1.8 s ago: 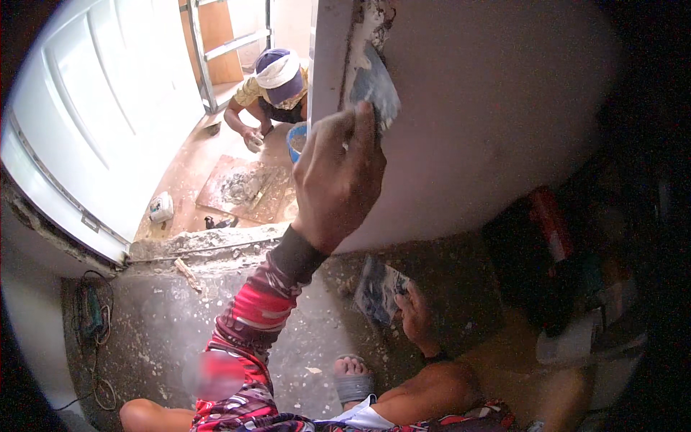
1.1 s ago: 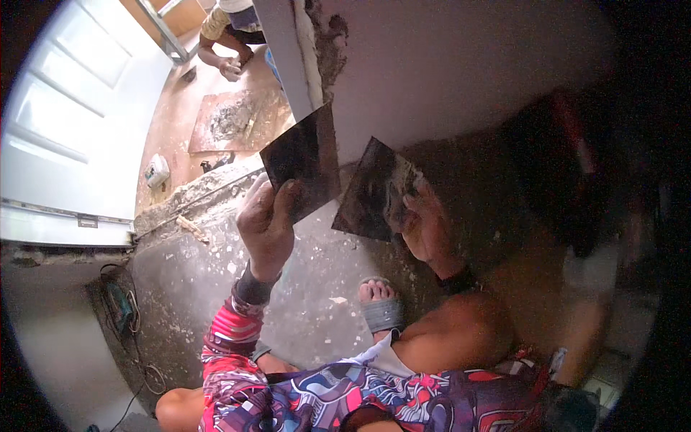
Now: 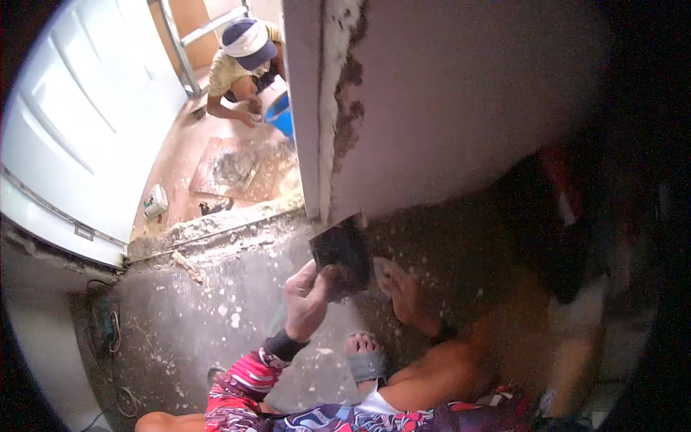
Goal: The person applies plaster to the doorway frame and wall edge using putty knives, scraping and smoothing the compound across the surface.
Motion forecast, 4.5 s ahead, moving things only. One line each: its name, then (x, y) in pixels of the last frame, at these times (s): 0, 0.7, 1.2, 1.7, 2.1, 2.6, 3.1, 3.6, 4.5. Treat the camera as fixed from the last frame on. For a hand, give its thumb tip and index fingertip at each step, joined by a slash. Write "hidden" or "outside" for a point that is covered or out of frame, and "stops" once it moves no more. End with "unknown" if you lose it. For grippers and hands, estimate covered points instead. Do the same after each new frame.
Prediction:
shiny rectangular metal putty scraper: (342, 255) (348, 34) (377, 90) (288, 144) (319, 127) outside (272, 65) (240, 140) (287, 144)
left hand: (328, 269)/(336, 264) (341, 95)/(335, 50) (368, 155)/(375, 103) (255, 129)/(269, 116) (300, 93)/(323, 94) outside outside (229, 166)/(226, 149) (281, 177)/(273, 167)
right hand: (384, 278)/(380, 262) (420, 269)/(426, 252) (416, 267)/(417, 251) (423, 263)/(422, 247) (414, 264)/(417, 247) (420, 264)/(421, 250) (419, 262)/(422, 246) (425, 263)/(427, 244) (420, 270)/(417, 252)

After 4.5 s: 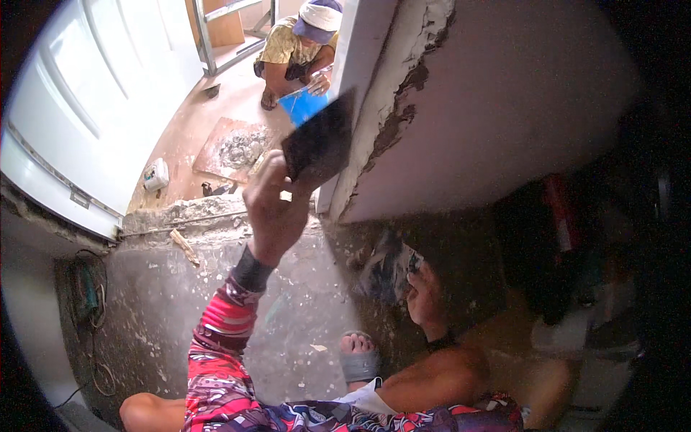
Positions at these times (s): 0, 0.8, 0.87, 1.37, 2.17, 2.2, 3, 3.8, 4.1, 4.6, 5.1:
shiny rectangular metal putty scraper: (320, 141) (328, 251) (320, 246) (347, 279) (331, 271) (331, 271) (344, 173) (334, 84) (320, 87) (318, 120) (341, 104)
plaster-smeared rectangular metal putty scraper: (388, 270) (372, 267) (376, 263) (394, 252) (399, 242) (400, 241) (370, 275) (373, 272) stops
left hand: (308, 172)/(302, 161) (314, 236)/(319, 238) (313, 239)/(318, 239) (327, 288)/(334, 280) (313, 287)/(334, 276) (313, 286)/(334, 276) (304, 183)/(324, 170) (315, 91)/(316, 90) (296, 100)/(298, 95) (277, 116)/(280, 111) (308, 108)/(313, 102)
right hand: (411, 276)/(408, 258) (397, 269)/(394, 251) (402, 268)/(400, 249) (410, 261)/(413, 247) (422, 254)/(428, 240) (421, 254)/(429, 239) (390, 281)/(390, 266) (393, 282)/(397, 267) (397, 275)/(396, 264) stops

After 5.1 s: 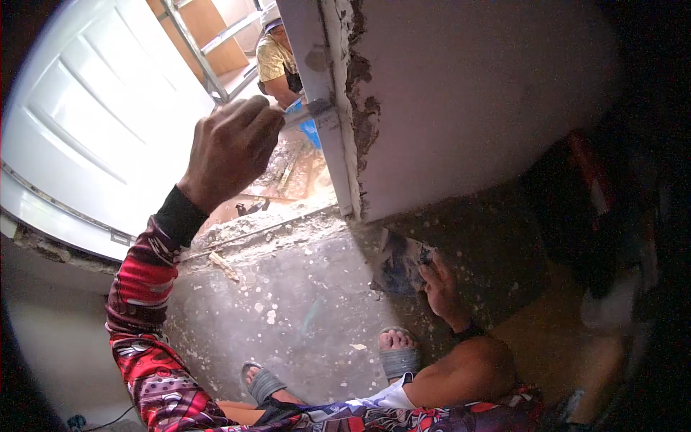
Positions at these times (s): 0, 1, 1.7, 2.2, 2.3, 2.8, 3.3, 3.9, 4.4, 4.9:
shiny rectangular metal putty scraper: (302, 112) (275, 11) (307, 112) (293, 25) (288, 17) (253, 56) (346, 249) (301, 115) (338, 52) (325, 44)
plaster-smeared rectangular metal putty scraper: (403, 265) (401, 265) (405, 264) (404, 262) (405, 263) (402, 258) (388, 248) (415, 248) (422, 248) (431, 249)
left hand: (273, 126)/(273, 120) (225, 26)/(231, 15) (282, 129)/(283, 122) (243, 34)/(247, 22) (236, 28)/(238, 11) (194, 80)/(194, 64) (335, 232)/(342, 239) (299, 138)/(286, 140) (351, 99)/(341, 95) (323, 82)/(317, 83)
right hand: (424, 265)/(422, 255) (420, 267)/(419, 258) (425, 267)/(423, 254) (425, 267)/(423, 256) (427, 266)/(424, 256) (428, 256)/(426, 241) (404, 249)/(404, 231) (439, 254)/(439, 227) (451, 249)/(447, 227) (455, 252)/(450, 228)

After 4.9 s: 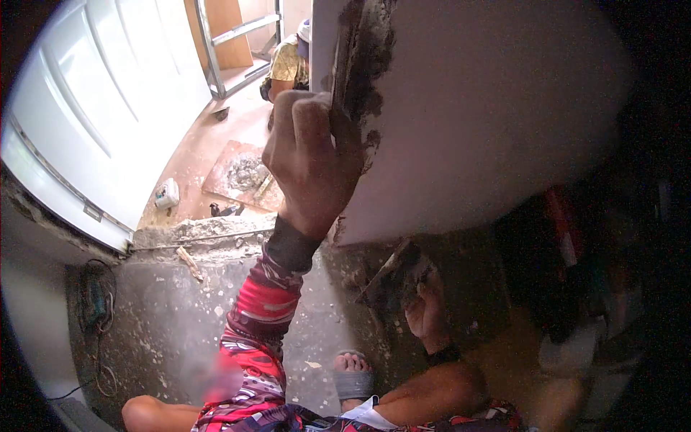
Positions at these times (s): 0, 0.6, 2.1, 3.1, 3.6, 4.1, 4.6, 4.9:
shiny rectangular metal putty scraper: (345, 70) (374, 62) (336, 95) (333, 154) (333, 168) (344, 262) (338, 296) (300, 246)
plaster-smeared rectangular metal putty scraper: (397, 280) (397, 281) (400, 282) (395, 283) (393, 285) (370, 283) (397, 271) (358, 287)
left hand: (333, 107)/(329, 107) (370, 113)/(365, 113) (328, 136)/(323, 133) (328, 181)/(325, 178) (329, 188)/(320, 179) (329, 282)/(330, 275) (316, 308)/(317, 301) (287, 264)/(288, 257)
right hand: (420, 286)/(419, 262) (419, 287)/(421, 263) (421, 290)/(421, 269) (418, 290)/(420, 269) (414, 291)/(416, 269) (397, 288)/(398, 266) (416, 275)/(418, 257) (382, 286)/(378, 267)

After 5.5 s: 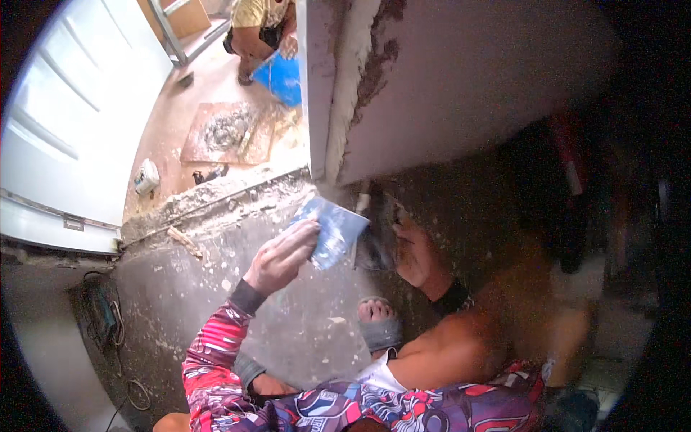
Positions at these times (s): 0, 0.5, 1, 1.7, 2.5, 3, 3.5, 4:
shiny rectangular metal putty scraper: (328, 230) (289, 127) (311, 106) (319, 39) hidden hidden (338, 235) (299, 199)
plaster-smeared rectangular metal putty scraper: (377, 230) (370, 234) (372, 233) (374, 230) (373, 230) (373, 230) (365, 253) (392, 225)
left hand: (304, 250)/(312, 241) (261, 133)/(256, 133) (285, 119)/(283, 115) (274, 57)/(280, 48) outside unknown
right hand: (398, 223)/(388, 207) (398, 227)/(395, 207) (401, 227)/(394, 207) (402, 227)/(397, 207) (403, 228)/(399, 206) (401, 228)/(395, 206) (379, 235)/(371, 219) (414, 227)/(409, 206)

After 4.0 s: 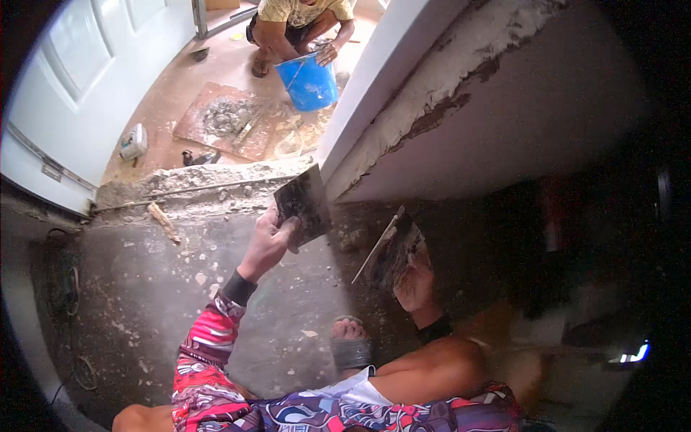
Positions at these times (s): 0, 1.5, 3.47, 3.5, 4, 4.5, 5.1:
shiny rectangular metal putty scraper: (303, 207) (408, 104) (382, 138) (385, 146) (362, 154) (373, 253) (348, 167)
plaster-smeared rectangular metal putty scraper: (388, 252) (413, 258) (411, 258) (411, 258) (403, 255) (421, 231) (405, 262)
left hand: (296, 219)/(300, 211) (389, 151)/(394, 117) (368, 176)/(376, 148) (372, 182)/(382, 154) (348, 186)/(354, 165) (369, 266)/(376, 258) (331, 195)/(335, 178)
right hand: (410, 258)/(407, 236) (435, 265)/(433, 243) (432, 263)/(433, 238) (431, 263)/(433, 238) (431, 254)/(430, 234) (439, 249)/(443, 232) (418, 270)/(422, 254)

